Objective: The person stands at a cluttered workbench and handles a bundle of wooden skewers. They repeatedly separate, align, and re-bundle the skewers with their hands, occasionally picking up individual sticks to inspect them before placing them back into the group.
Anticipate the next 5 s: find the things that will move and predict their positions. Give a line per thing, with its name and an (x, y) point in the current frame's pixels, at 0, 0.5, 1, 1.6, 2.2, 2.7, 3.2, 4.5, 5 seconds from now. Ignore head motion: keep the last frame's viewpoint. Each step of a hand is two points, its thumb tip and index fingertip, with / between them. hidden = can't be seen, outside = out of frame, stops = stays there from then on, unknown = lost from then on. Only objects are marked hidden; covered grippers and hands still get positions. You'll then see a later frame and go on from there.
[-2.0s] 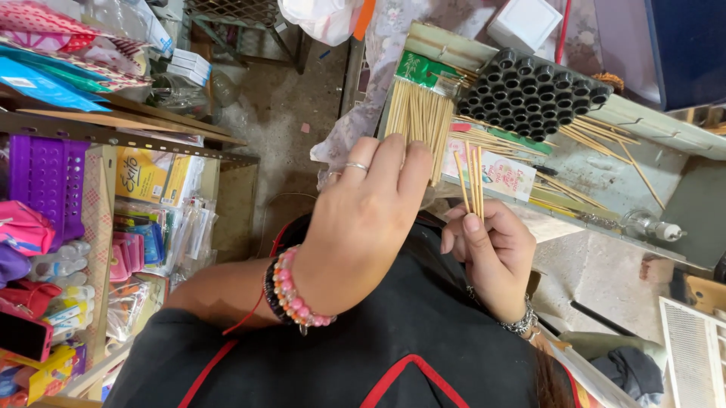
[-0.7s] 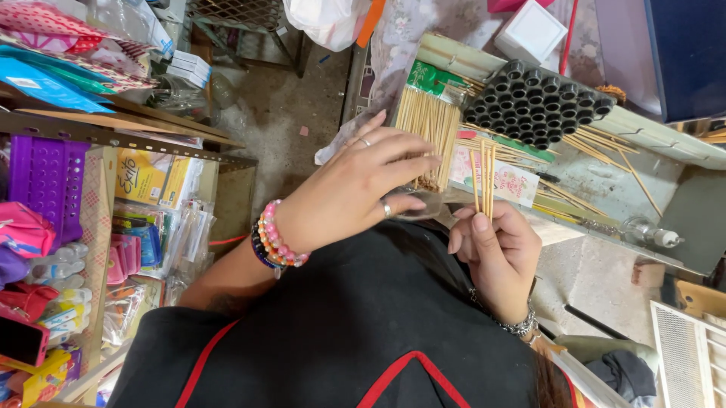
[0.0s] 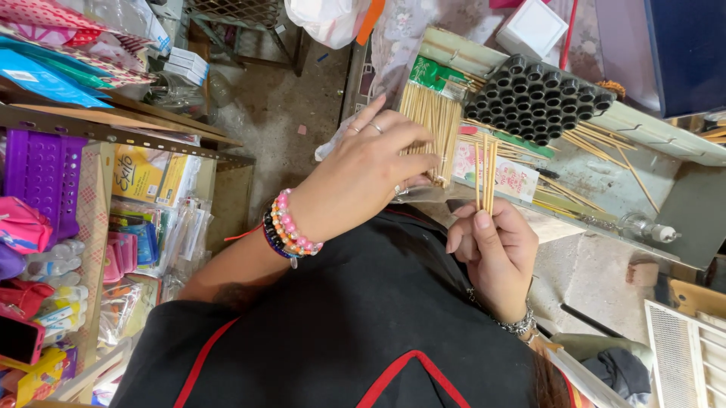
small bunch of wooden skewers: (487, 179) (466, 188) (569, 181) (536, 171) (445, 200) (491, 166) (480, 167) stops
single wooden skewer: hidden (435, 192) (404, 196) (401, 179) (398, 178) (394, 176) hidden hidden hidden
single wooden skewer: hidden hidden hidden hidden hidden (377, 196) (402, 181) hidden hidden
left hand: (425, 179)/(434, 166) (442, 182)/(445, 166) (396, 229)/(376, 238) (404, 219)/(411, 217) (426, 178)/(429, 171) (363, 239)/(357, 241) (399, 229)/(405, 221) (405, 213)/(407, 176) (410, 245)/(425, 177)
right hand: (484, 214)/(460, 212) (466, 220)/(452, 217) (542, 214)/(524, 207) (518, 203)/(498, 200) (449, 221)/(431, 201) (486, 198)/(475, 183) (478, 194)/(465, 182) (478, 195)/(463, 186) (479, 197)/(462, 188)

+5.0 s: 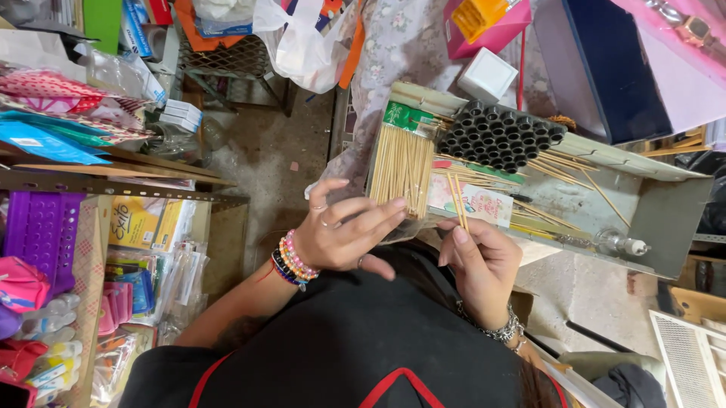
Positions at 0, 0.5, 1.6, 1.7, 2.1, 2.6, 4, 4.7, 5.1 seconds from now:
small bunch of wooden skewers: (458, 202) (412, 257) (378, 236) (377, 230) (380, 231) (374, 227) hidden hidden hidden
large bundle of wooden skewers: (481, 179) (481, 179) (481, 179) (481, 179) (481, 179) (481, 179) (481, 179) (481, 179) (436, 171)
left hand: (398, 279)/(406, 215) (417, 253)/(414, 232) (363, 258)/(353, 264) (360, 258)/(352, 267) (365, 270)/(359, 280) (344, 252)/(343, 257) (401, 243)/(409, 227) (398, 240)/(393, 189) (289, 221)/(296, 217)
right hand: (458, 228)/(442, 221) (418, 272)/(402, 261) (409, 251)/(403, 240) (410, 251)/(404, 240) (411, 249)/(403, 239) (405, 245)/(403, 232) (462, 298)/(444, 276) (519, 205)/(486, 193) (457, 197)/(458, 185)

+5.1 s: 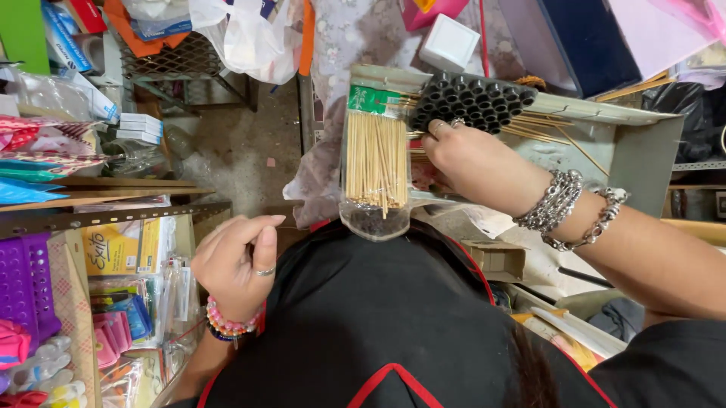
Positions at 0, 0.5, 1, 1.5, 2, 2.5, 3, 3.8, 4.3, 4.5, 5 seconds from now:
large bundle of wooden skewers: (417, 147) (419, 152) (522, 150) (597, 140) (556, 154) outside outside (670, 283) (626, 290) (624, 271) (611, 274)
left hand: (274, 225)/(281, 219) (265, 231)/(273, 228) (308, 244)/(319, 234) (546, 167)/(548, 108) (533, 163)/(535, 140) (689, 209)/(706, 199) (691, 236)/outside (591, 287)/(582, 298) (565, 291)/(556, 299) (565, 277)/(557, 287) (541, 275)/(535, 285)
right hand: (442, 169)/(441, 157) (444, 158)/(438, 146) (536, 163)/(570, 175) (513, 156)/(514, 171) (505, 171)/(499, 170) (623, 203)/(607, 197) (657, 291)/(638, 295) (612, 268)/(602, 260) (652, 276)/(628, 283) (622, 280)/(680, 277) (637, 261)/(636, 267)

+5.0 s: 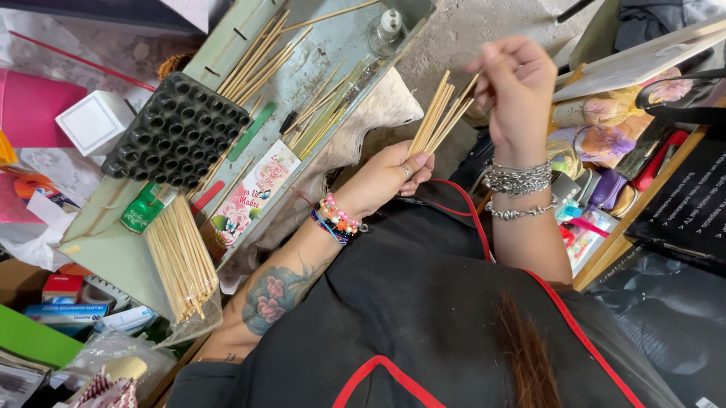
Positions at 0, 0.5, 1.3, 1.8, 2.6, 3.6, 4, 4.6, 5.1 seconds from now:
large bundle of wooden skewers: (437, 122) (433, 133) (461, 171) (453, 168) (450, 155) (446, 147) (451, 151) (470, 141) (521, 129)
left hand: (426, 156)/(429, 170) (431, 156)/(436, 175) (451, 194)/(444, 220) (439, 184)/(436, 209) (443, 191)/(437, 210) (457, 186)/(473, 182) (463, 193)/(470, 178) (462, 187)/(465, 157) (396, 120)/(443, 132)
right hand: (485, 47)/(487, 54) (477, 94)/(451, 69) (618, 77)/(551, 72) (473, 136)/(478, 142) (534, 163)/(456, 89) (423, 147)/(401, 154) (423, 150)/(401, 142) (435, 140)/(425, 139) (525, 116)/(491, 126)

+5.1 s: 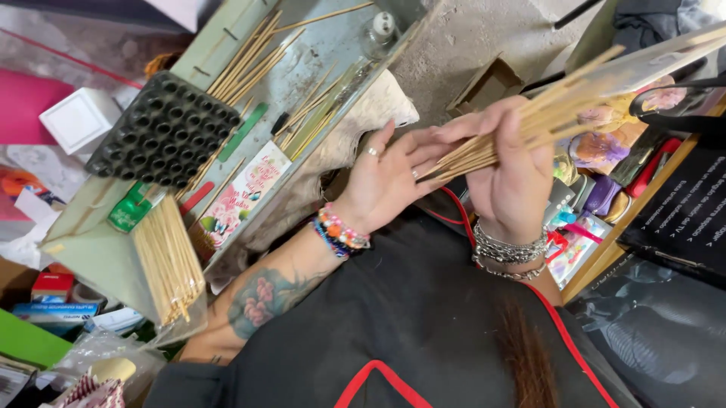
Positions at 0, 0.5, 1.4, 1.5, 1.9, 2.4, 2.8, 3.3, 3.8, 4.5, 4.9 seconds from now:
large bundle of wooden skewers: (516, 130) (500, 149) (463, 184) (445, 168) (278, 230) (199, 331) (182, 362) (162, 378) (114, 377) (105, 380) (213, 319)
few wooden skewers: hidden hidden hidden hidden hidden (218, 318) (199, 351) (181, 379) (108, 237) hidden hidden
left hand: (390, 120)/(437, 133) (394, 113)/(461, 117) (450, 225)/(454, 250) (438, 204)/(431, 237) (289, 260)/(318, 256) (224, 355)/(262, 347) (211, 377)/(251, 363) (196, 370)/(240, 366) (131, 391)/(176, 379) outside/(181, 392) (241, 341)/(276, 317)
right hand: (520, 116)/(486, 127) (473, 129)/(458, 172) (430, 191)/(364, 185) (420, 180)/(371, 160) (286, 237)/(299, 210) (205, 327)/(198, 309) (178, 358)/(168, 354) (122, 389)/(123, 379) (133, 256)/(181, 200) (169, 371)/(146, 300) (186, 342)/(189, 339)

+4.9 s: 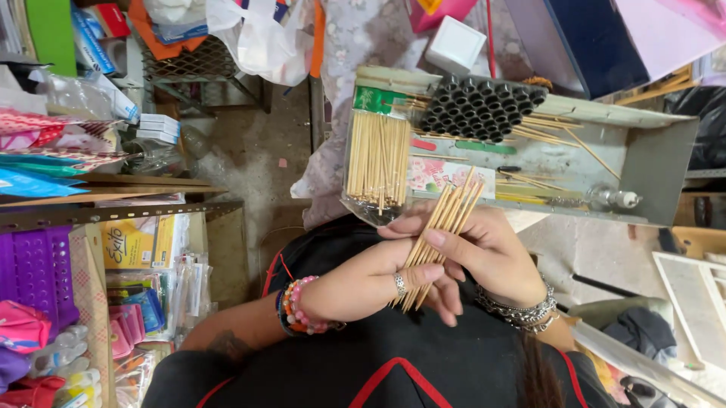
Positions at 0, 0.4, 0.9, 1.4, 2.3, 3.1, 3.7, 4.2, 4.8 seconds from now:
large bundle of wooden skewers: (439, 238) (460, 242) (502, 258) (482, 253) (442, 277) (432, 277) (426, 277) stops
left hand: (441, 271)/(459, 279) (453, 273)/(476, 300) (464, 291)/(458, 317) (447, 284)/(447, 310) (442, 273)/(438, 240) (424, 273)/(414, 269) (420, 268)/(412, 266) (413, 271)/(409, 262) (421, 275)/(415, 268)
right hand: (428, 235)/(395, 228) (446, 242)/(429, 238) (477, 240)/(442, 248) (452, 263)/(447, 265) (416, 289)/(430, 296) (406, 293)/(424, 297) (402, 296)/(414, 297) (393, 295)/(413, 297) (404, 297)/(412, 304)

